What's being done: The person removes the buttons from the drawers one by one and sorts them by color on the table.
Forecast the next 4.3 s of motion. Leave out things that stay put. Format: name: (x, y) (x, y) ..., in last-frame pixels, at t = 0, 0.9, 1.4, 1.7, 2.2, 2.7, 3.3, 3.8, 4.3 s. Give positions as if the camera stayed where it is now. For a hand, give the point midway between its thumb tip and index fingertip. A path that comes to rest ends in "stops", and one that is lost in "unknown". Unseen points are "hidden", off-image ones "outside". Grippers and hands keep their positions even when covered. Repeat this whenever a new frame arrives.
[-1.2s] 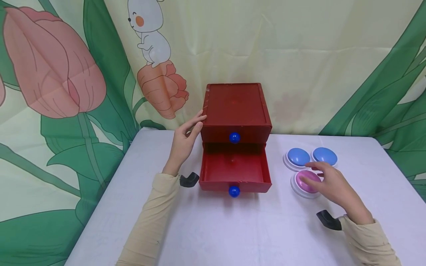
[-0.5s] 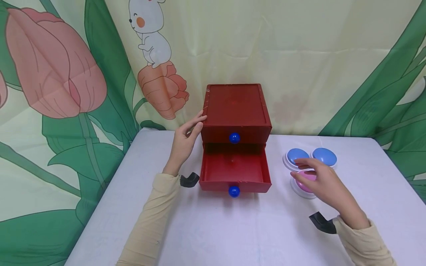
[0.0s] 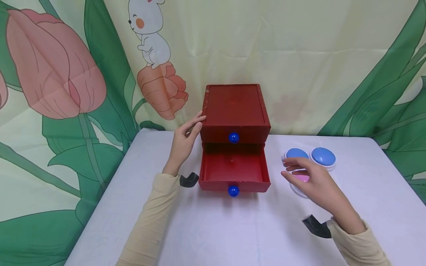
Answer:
right hand: (285, 170) (266, 177) (254, 187) (249, 191) (244, 195) (238, 198) (235, 200) (234, 197) (234, 191)

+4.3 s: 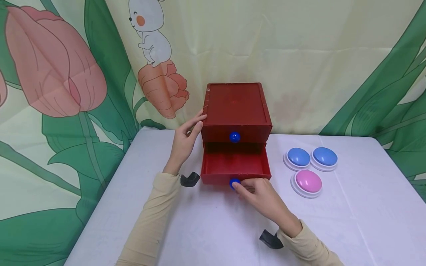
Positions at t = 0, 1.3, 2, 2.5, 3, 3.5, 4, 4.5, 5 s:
red drawer with blue knob: (236, 167) (236, 162) (235, 157) (234, 152) stops
right hand: (235, 191) (235, 180) (235, 171) (234, 162) (234, 157) (236, 159) (239, 165) (235, 167) (234, 168)

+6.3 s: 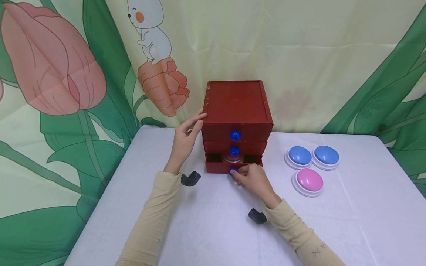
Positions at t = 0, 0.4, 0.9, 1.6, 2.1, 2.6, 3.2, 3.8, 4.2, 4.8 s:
red drawer with blue knob: (234, 165) (234, 168) (234, 171) (233, 172) (234, 175) stops
pink button with white base: (234, 158) (234, 158) (234, 158) (234, 158) (234, 158) (234, 158) (234, 158) (234, 158) (230, 171) (230, 170)
right hand: (235, 177) (235, 181) (235, 187) (235, 190) (234, 196) (234, 196) (240, 184) (239, 171) (236, 169) (232, 170)

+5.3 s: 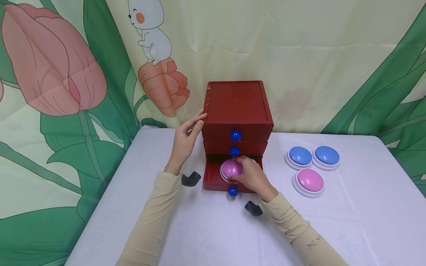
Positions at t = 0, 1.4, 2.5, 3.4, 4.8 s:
pink button with white base: (232, 170) (248, 169) (283, 164) (314, 167) (342, 175)
right hand: (233, 170) (250, 168) (286, 162) (318, 164) (345, 172)

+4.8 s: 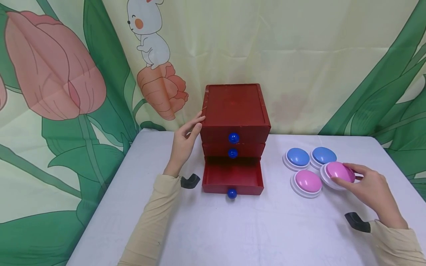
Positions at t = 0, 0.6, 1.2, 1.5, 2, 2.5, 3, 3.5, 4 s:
right hand: (342, 172) (340, 178) (340, 179) (341, 177) (333, 168) (318, 166) (302, 170) (286, 174) (275, 178)

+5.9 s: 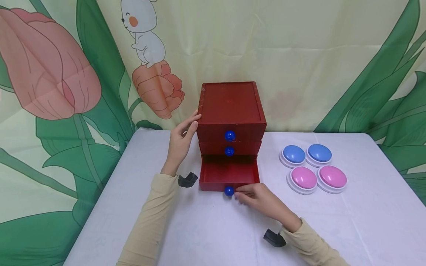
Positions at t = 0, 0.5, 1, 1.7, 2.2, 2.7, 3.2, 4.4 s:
red drawer with blue knob: (230, 176) (229, 175) (229, 176) (230, 174) (229, 171) (229, 168) (229, 165) (229, 160)
right hand: (238, 197) (232, 198) (230, 196) (231, 192) (231, 187) unknown

